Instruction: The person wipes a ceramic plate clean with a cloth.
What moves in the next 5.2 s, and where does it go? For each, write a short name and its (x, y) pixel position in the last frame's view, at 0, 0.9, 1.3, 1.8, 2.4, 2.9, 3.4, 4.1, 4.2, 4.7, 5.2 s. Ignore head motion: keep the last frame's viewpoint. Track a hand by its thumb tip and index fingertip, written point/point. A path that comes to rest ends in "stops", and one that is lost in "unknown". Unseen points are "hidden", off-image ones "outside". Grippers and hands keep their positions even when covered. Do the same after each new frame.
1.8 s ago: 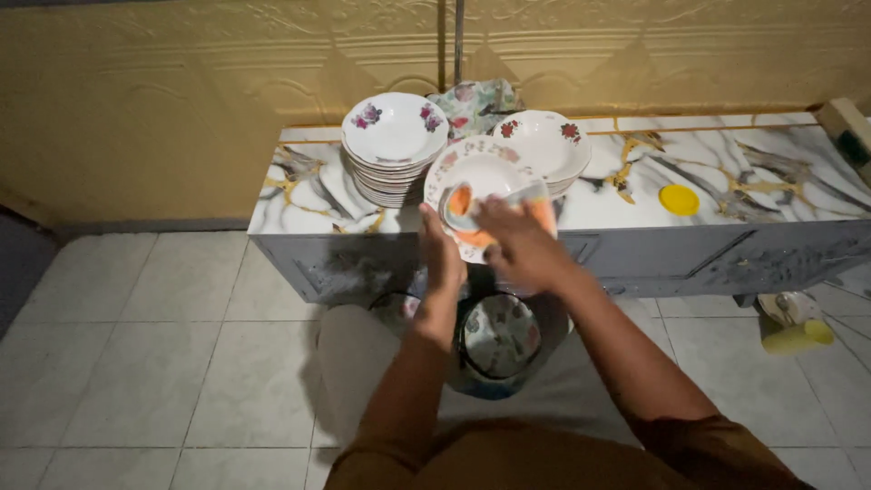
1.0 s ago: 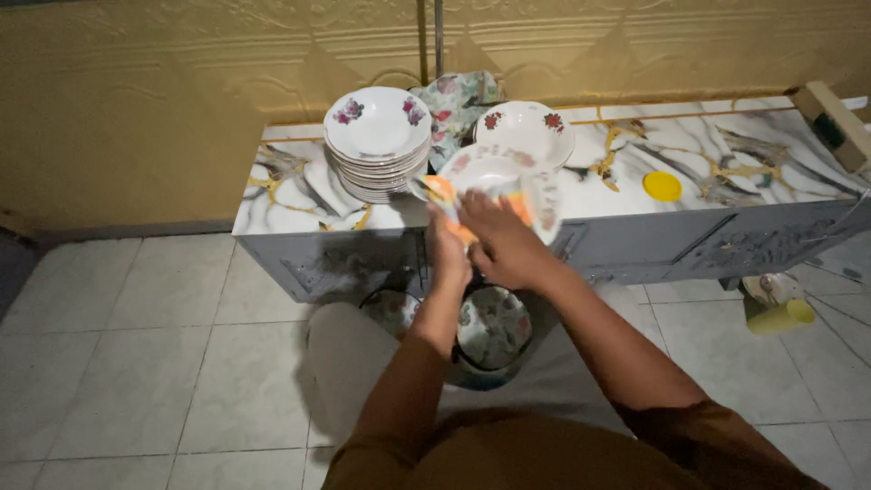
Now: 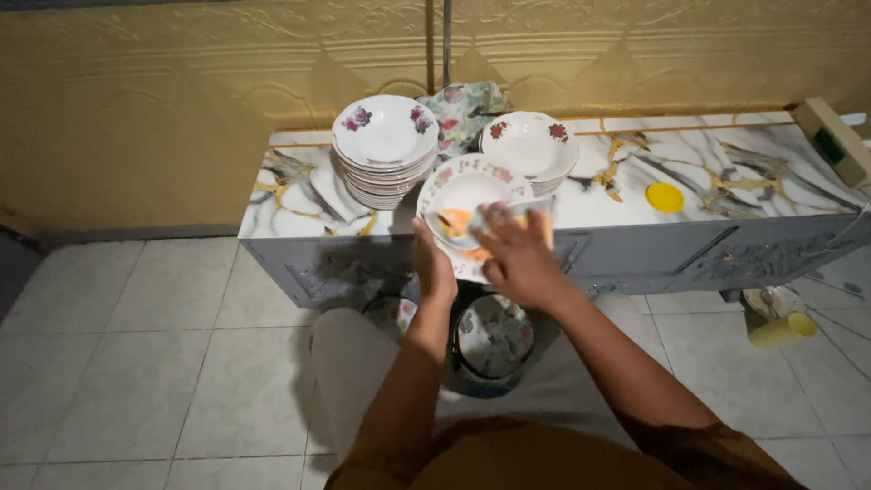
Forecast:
white ceramic plate with pink floral rim: (478, 218) (471, 221) (488, 232) (487, 222) (495, 229) (486, 233) (489, 241) (499, 250) (496, 247) (501, 269) (491, 266)
orange and grey cloth: (487, 229) (484, 240) (484, 249) (482, 240) (490, 235) (537, 197) (552, 241) (565, 229) (571, 218) (552, 215) (510, 229)
left hand: (414, 221)/(439, 213) (406, 225)/(433, 213) (424, 230)/(445, 225) (424, 225)/(442, 218) (437, 227)/(455, 220) (431, 230)/(451, 223) (427, 237)/(442, 230) (433, 236)/(455, 233) (430, 239)/(452, 235) (443, 247)/(464, 246) (430, 250)/(455, 242)
right hand: (491, 267)/(473, 227) (485, 278)/(467, 245) (485, 287)/(466, 255) (484, 285)/(463, 246) (480, 274)/(463, 230) (536, 232)/(557, 198) (549, 234)/(533, 230) (554, 232)/(546, 235) (557, 231)/(545, 231) (551, 223)/(544, 213) (535, 238)/(542, 220)

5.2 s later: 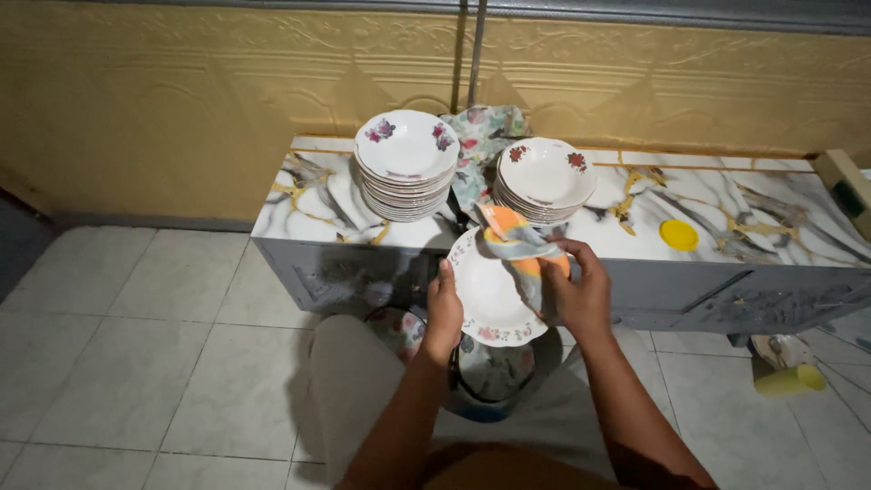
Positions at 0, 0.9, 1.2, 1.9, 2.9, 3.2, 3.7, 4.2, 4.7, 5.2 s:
orange and grey cloth: (524, 250) (542, 258) (532, 279) (535, 273) (521, 263) (522, 259) (536, 262) (537, 265) (514, 279) (527, 267)
right hand: (548, 262)/(556, 245) (562, 251)/(577, 245) (542, 279)/(547, 260) (555, 259)/(570, 242) (525, 272)/(554, 247) (543, 260)/(560, 230) (562, 253)/(582, 241) (561, 250)/(578, 237) (549, 258)/(558, 243) (562, 221)/(572, 207)

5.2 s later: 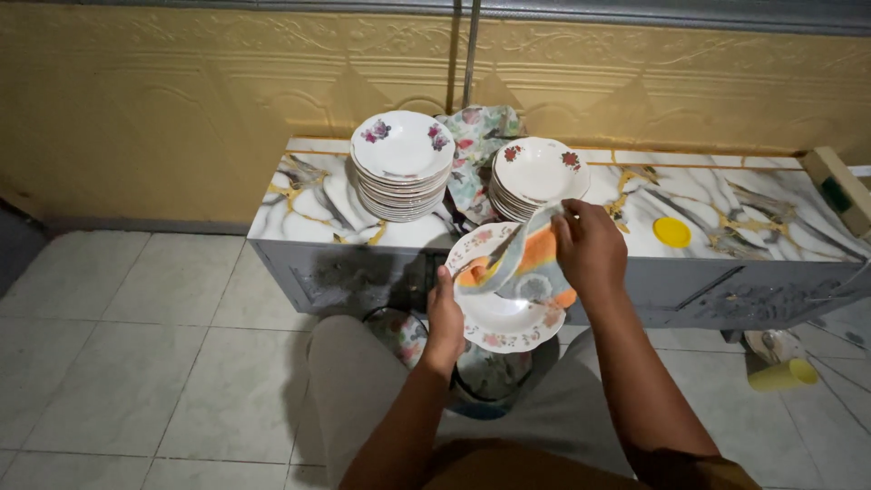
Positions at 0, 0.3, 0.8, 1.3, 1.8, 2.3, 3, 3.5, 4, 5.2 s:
white ceramic plate with pink floral rim: (505, 287) (499, 285) (491, 272) (499, 282) (496, 282) (483, 267) (499, 261) stops
orange and grey cloth: (524, 264) (516, 274) (494, 270) (521, 248) (531, 262) (514, 278) (531, 270) stops
left hand: (439, 269)/(467, 265) (436, 270)/(461, 264) (432, 271)/(450, 269) (437, 275)/(466, 271) (436, 266)/(459, 261) (424, 273)/(442, 267) (440, 269)/(456, 256) (452, 265)/(449, 254) (451, 257)/(454, 251) (447, 253)/(456, 247)
right hand: (557, 218)/(567, 204) (557, 227)/(569, 204) (491, 278)/(536, 232) (519, 250)/(565, 212) (543, 246)/(541, 251) (522, 271)/(512, 265) (542, 263)/(530, 260) (548, 262)/(535, 255) stops

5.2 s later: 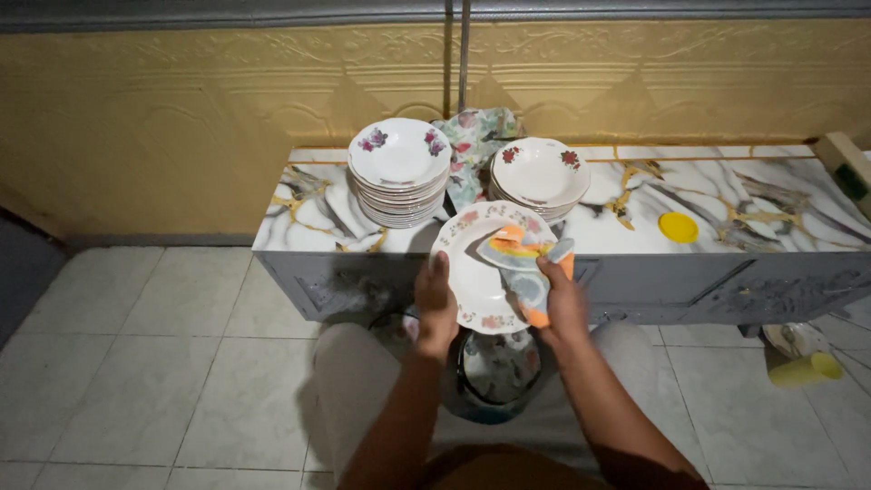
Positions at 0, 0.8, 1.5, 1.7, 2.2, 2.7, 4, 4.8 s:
white ceramic plate with pink floral rim: (494, 267) (496, 261) (497, 266) (496, 264) (498, 259) (503, 253) stops
orange and grey cloth: (525, 268) (529, 269) (530, 266) (530, 270) (531, 265) (534, 257) stops

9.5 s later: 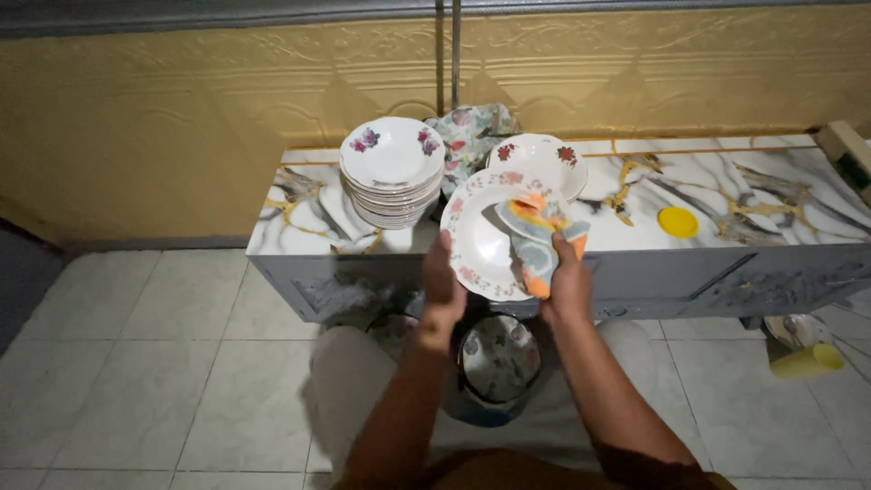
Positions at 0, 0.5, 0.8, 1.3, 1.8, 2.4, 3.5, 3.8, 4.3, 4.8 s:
orange and grey cloth: (542, 240) (540, 241) (538, 241) (539, 242) (539, 240) (539, 245) (541, 246) (537, 238) (521, 251) (470, 236)
left hand: (440, 234)/(464, 222) (443, 241)/(457, 228) (439, 242)/(447, 242) (431, 237)/(448, 227) (440, 236)/(455, 227) (435, 240)/(449, 227) (444, 232)/(451, 221) (440, 238)/(453, 231) (433, 255)/(443, 239) (435, 248)/(453, 242)
right hand: (558, 235)/(543, 232) (555, 239)/(542, 233) (552, 240)/(539, 234) (553, 240)/(540, 229) (558, 238)/(540, 232) (557, 245)/(540, 234) (558, 248)/(541, 239) (555, 235)/(543, 228) (535, 251)/(518, 246) (469, 272)/(480, 223)

